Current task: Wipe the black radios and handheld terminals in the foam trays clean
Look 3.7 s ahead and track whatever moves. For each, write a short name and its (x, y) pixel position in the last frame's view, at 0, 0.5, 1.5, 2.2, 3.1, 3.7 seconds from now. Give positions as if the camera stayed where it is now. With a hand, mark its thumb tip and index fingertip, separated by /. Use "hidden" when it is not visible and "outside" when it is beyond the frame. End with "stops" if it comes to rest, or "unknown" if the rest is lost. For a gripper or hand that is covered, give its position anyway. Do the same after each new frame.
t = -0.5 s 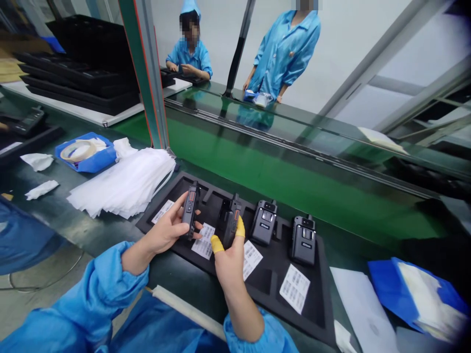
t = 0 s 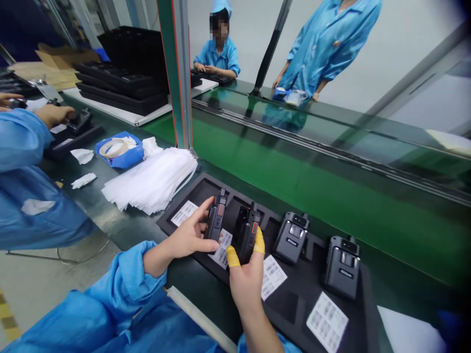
black handheld radio: (249, 233) (248, 235) (265, 243) (262, 249) (256, 248) (249, 244)
left hand: (219, 246)/(214, 196) (214, 234)/(214, 204) (210, 195)/(229, 213) (206, 195)/(226, 204) (212, 230)/(221, 194) (221, 238)/(217, 198)
right hand: (232, 244)/(255, 225) (243, 243)/(257, 226) (279, 231)/(253, 230) (278, 236)/(250, 237) (264, 254)/(254, 243) (245, 251)/(257, 239)

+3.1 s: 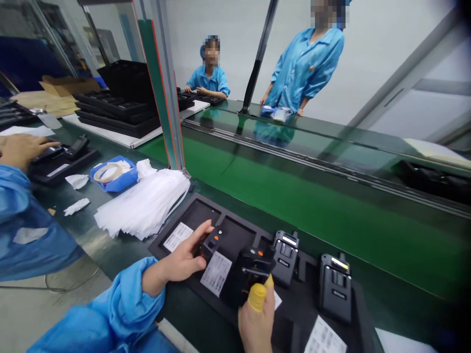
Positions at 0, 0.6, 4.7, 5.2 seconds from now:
black handheld radio: (210, 244) (204, 245) (208, 207) (208, 207)
black handheld radio: (249, 275) (241, 271) (243, 227) (243, 227)
left hand: (202, 261)/(211, 221) (212, 267)/(207, 226) (193, 280)/(200, 275) unknown
right hand: (254, 283)/(246, 269) (236, 280)/(248, 266) unknown

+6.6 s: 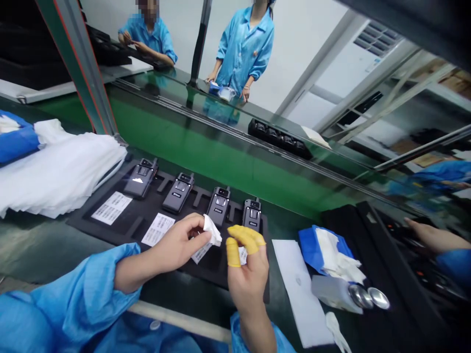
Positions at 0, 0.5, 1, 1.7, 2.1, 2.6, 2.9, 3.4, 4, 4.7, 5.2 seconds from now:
black handheld radio: (252, 216) (252, 216) (252, 216) (252, 216) (252, 216) (252, 216) (253, 198) (241, 220) (246, 261) (243, 264) (243, 260)
small white cleaning wipe: (211, 231) (209, 244) (212, 242) (215, 237) (222, 245) (378, 285) (355, 280) (352, 285) (254, 253) (256, 255) (259, 255)
left hand: (213, 234)/(212, 238) (209, 239)/(206, 243) (208, 230)/(204, 232) (224, 239)/(226, 232) (237, 238)/(232, 231) (270, 216)/(268, 188) (277, 217)/(278, 192) (256, 243)/(257, 204) (239, 272)/(268, 251) (245, 272)/(269, 255) (240, 269)/(266, 251)
right hand: (227, 241)/(229, 228) (220, 236)/(217, 233) (237, 228)/(227, 229) (218, 243)/(222, 223) (236, 264)/(230, 250) (410, 308)/(407, 290) (386, 296)/(373, 283) (384, 307)/(363, 291) (284, 274)/(266, 260) (290, 285)/(264, 271) (290, 279)/(268, 268)

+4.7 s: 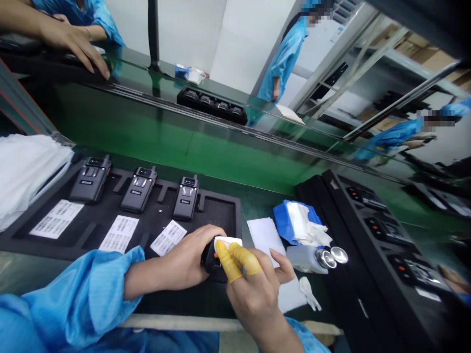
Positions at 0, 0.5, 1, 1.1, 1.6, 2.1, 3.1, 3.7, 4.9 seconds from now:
black handheld radio: (186, 197) (186, 197) (186, 197) (186, 197) (186, 197) (186, 197) (186, 197) (186, 197) (183, 186)
black handheld radio: (212, 256) (212, 251) (211, 252) (211, 252) (213, 249) (211, 252) (212, 252) (212, 250) (218, 206)
small white cleaning wipe: (229, 243) (232, 242) (232, 238) (232, 237) (229, 242) (228, 240) (232, 242) (235, 244) (245, 238)
left hand: (208, 265)/(229, 243) (203, 263)/(226, 240) (203, 262)/(226, 240) (203, 262)/(226, 239) (202, 262)/(223, 238) (208, 261)/(224, 238) (208, 262)/(227, 240) (206, 263)/(226, 239) (220, 201)/(219, 172)
right hand: (245, 271)/(223, 261) (246, 265)/(226, 258) (247, 256)/(229, 249) (249, 256)/(229, 251) (242, 257)/(226, 255) (241, 265)/(220, 250) (252, 261)/(230, 248) (253, 256)/(238, 247) (254, 248)/(246, 240)

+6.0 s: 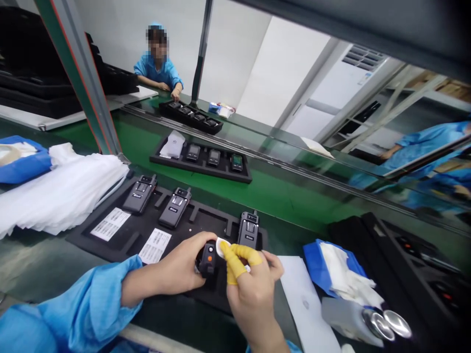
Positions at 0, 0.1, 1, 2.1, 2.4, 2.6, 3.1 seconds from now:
right hand: (236, 263)/(222, 251) (230, 264)/(213, 254) (235, 261)/(216, 253) (238, 264)/(217, 253) (242, 267)/(216, 265) (248, 268)/(227, 265) (236, 267)/(220, 258)

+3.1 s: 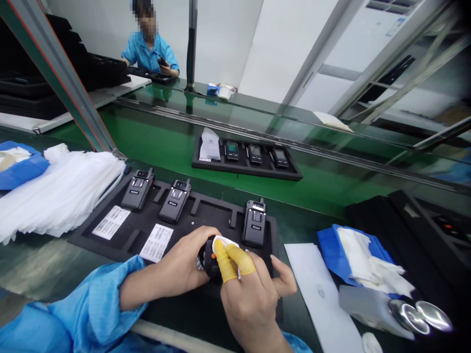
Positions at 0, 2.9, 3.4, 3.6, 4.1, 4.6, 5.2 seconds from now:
black handheld radio: (174, 201) (177, 199) (179, 217) (179, 227) (173, 243) stops
black handheld radio: (210, 258) (212, 206) stops
small white cleaning wipe: (223, 243) (302, 275) (416, 303) (356, 284) (190, 233) (184, 230) (180, 231)
left hand: (208, 267)/(223, 242) (188, 200)/(180, 172) unknown
right hand: (236, 266)/(219, 255) (319, 299)/(307, 290) (448, 342)/(420, 322) unknown

